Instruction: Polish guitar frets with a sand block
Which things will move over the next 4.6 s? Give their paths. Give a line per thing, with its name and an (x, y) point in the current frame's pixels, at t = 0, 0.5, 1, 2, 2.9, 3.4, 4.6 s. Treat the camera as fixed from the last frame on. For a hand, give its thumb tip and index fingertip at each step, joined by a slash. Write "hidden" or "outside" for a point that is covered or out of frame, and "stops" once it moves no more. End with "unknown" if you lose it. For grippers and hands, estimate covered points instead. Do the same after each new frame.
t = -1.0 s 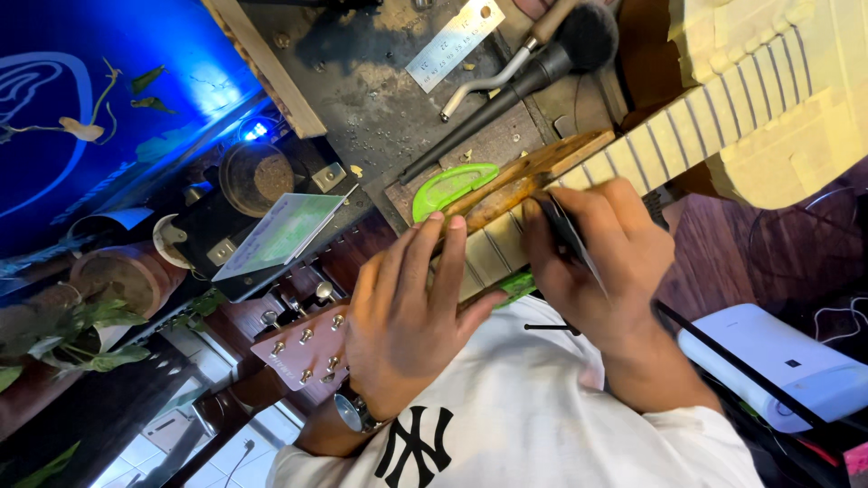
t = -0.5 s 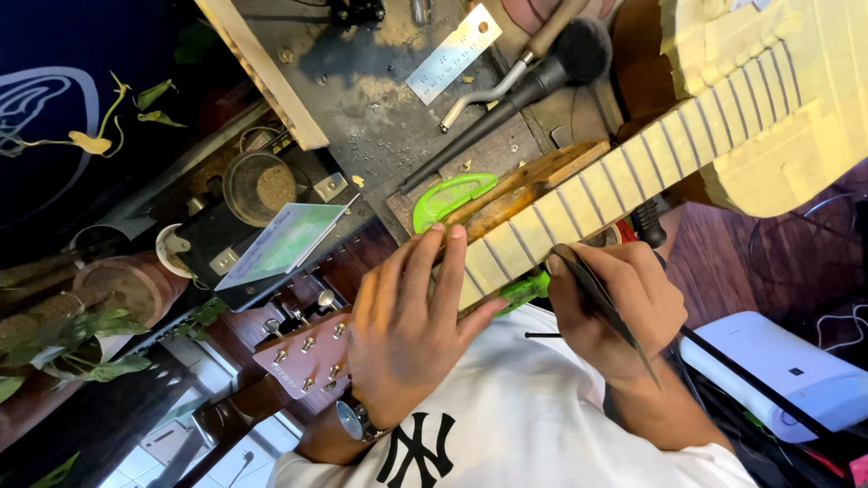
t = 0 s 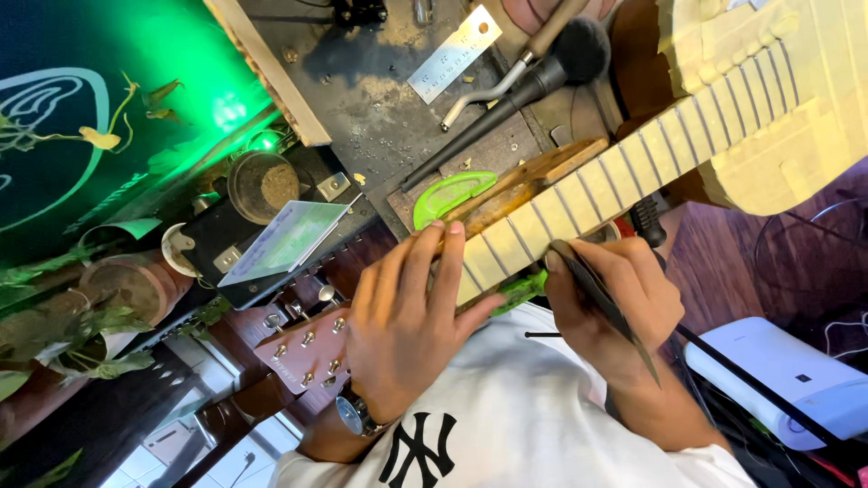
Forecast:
dark sanding block with sandpaper strip: (599, 298) (564, 236) (556, 221) (600, 302) (563, 236) (593, 289) (606, 311)
right hand: (553, 248)/(569, 243) (538, 210)/(546, 210) (532, 203)/(544, 199) (555, 254)/(571, 248) (535, 206)/(546, 202) (555, 246)/(566, 242) (570, 281)/(581, 275)

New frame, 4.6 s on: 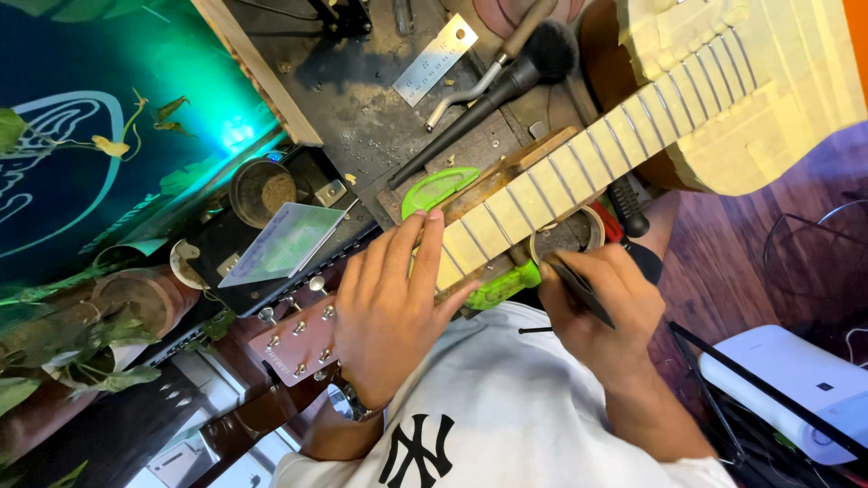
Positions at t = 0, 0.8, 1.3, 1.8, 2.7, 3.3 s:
dark sanding block with sandpaper strip: (580, 290) (630, 370) (630, 369) (634, 386) (762, 422) (826, 459)
left hand: (484, 278)/(434, 214) (561, 382)/(554, 354) (549, 348)/(547, 328) (559, 346)/(566, 326) (709, 390)/(695, 372) (769, 413)/(762, 389)
right hand: (545, 263)/(555, 256) (564, 376)/(563, 342) (618, 394)/(614, 327) (588, 383)/(593, 337) (742, 407)/(711, 367) (817, 437)/(780, 392)

